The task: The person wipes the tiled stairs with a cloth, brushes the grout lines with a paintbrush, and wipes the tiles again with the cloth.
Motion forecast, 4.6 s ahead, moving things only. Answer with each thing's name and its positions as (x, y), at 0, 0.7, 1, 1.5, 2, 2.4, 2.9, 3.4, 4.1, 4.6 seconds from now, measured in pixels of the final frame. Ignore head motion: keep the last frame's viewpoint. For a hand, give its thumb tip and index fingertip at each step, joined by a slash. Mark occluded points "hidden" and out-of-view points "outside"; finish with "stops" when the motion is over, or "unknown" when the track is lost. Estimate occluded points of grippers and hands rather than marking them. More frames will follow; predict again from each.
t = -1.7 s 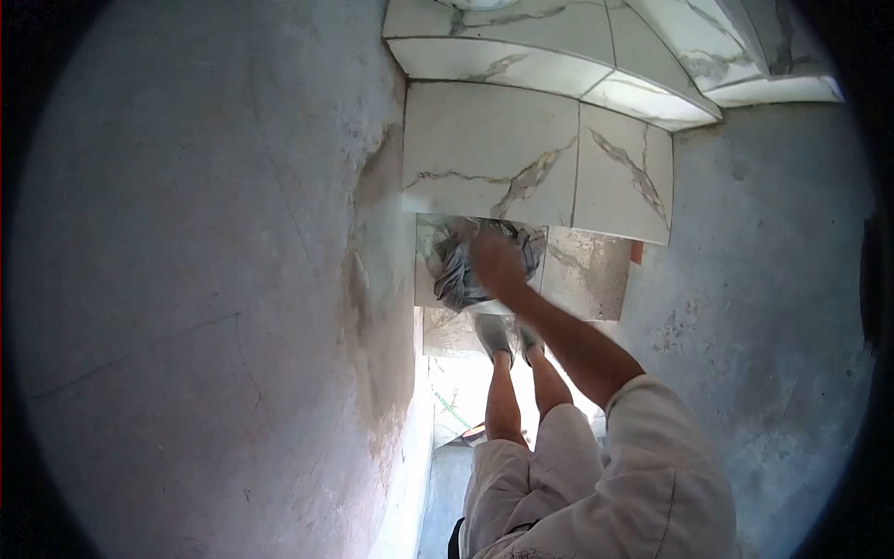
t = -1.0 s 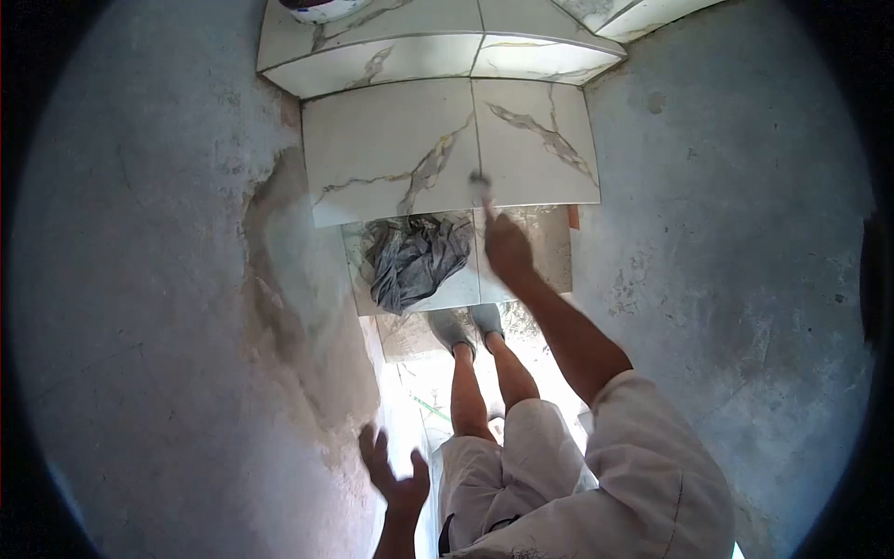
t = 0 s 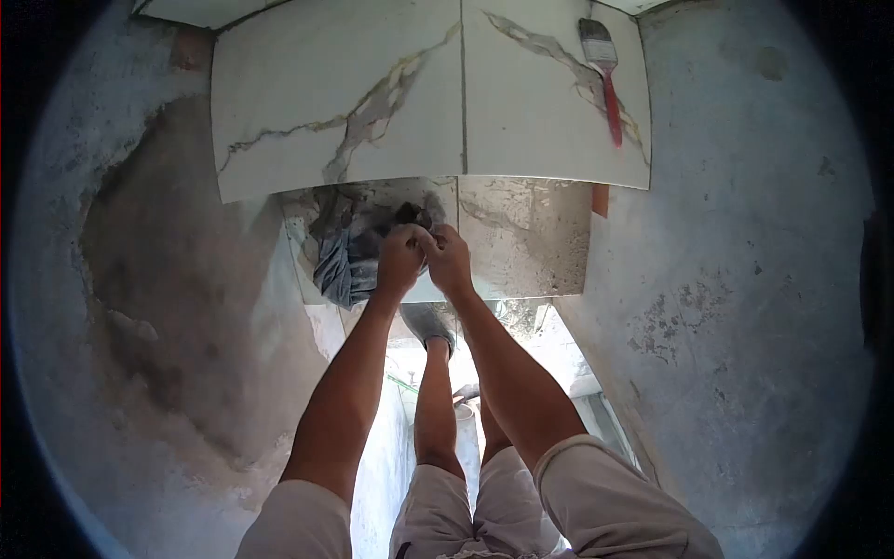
gray cloth: (370, 249) (444, 221) (442, 219) (434, 219) (437, 220) (445, 221) (484, 199) (495, 189) (491, 187) (478, 171)
left hand: (427, 238)/(420, 229) (381, 149)/(374, 142) (292, 94)/(266, 83) (293, 95)/(263, 80) stops
right hand: (424, 230)/(432, 228) (471, 167)/(484, 160) (472, 136)/(477, 125) (463, 166)/(469, 156) (460, 124)/(468, 128) (468, 115)/(477, 122) (461, 43)/(470, 49) (466, 11)/(477, 16) (464, 12)/(472, 18) (409, 9)/(402, 7)

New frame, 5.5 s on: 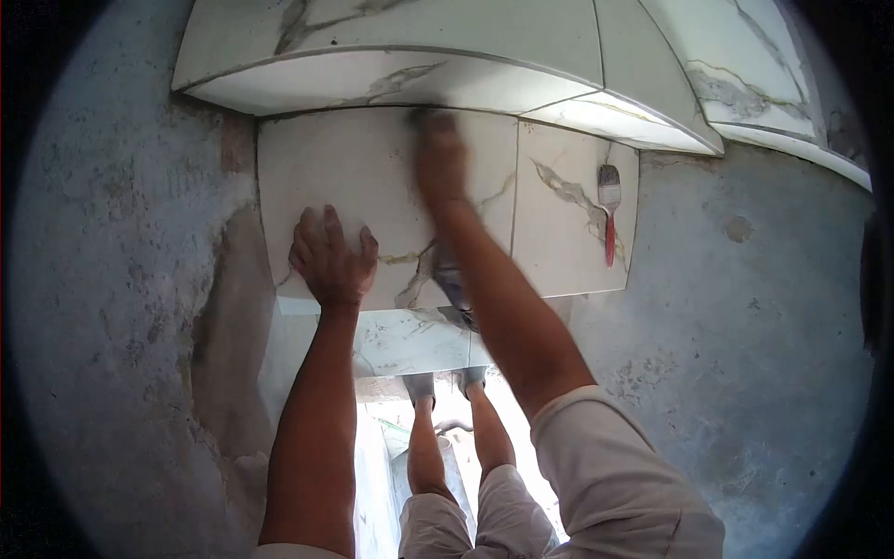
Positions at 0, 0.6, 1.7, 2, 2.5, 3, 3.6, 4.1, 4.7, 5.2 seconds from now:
gray cloth: (447, 271) (400, 267) (382, 313) (384, 314) (386, 317) (268, 181) (265, 178) (260, 189) (262, 188) (256, 196)
left hand: (363, 227)/(330, 203) (362, 231)/(328, 204) (351, 231)/(314, 210) (354, 233)/(314, 210) (351, 233)/(317, 211) (344, 234)/(312, 221) stops
right hand: (447, 134)/(449, 122) (371, 135)/(368, 123) (282, 130)/(273, 124) (270, 136)/(261, 128) (266, 141)/(262, 132) (256, 157)/(262, 151) (261, 136)/(263, 133) (262, 139)/(265, 129) (254, 138)/(264, 132) (235, 139)/(241, 125)

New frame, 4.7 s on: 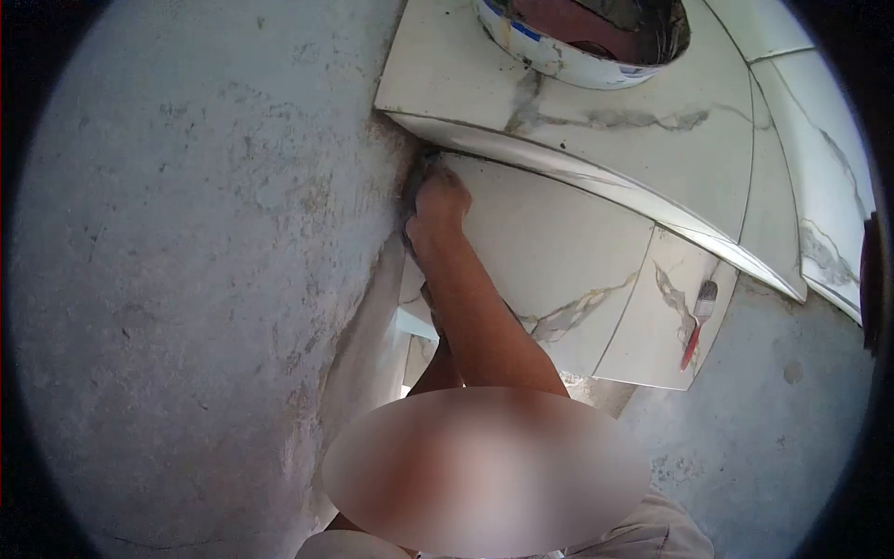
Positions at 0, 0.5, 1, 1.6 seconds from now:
gray cloth: (413, 210) (405, 215) (409, 229) (538, 337)
right hand: (419, 161)/(426, 155) (398, 154)/(404, 140) (427, 152)/(417, 147) (632, 172)/(643, 162)

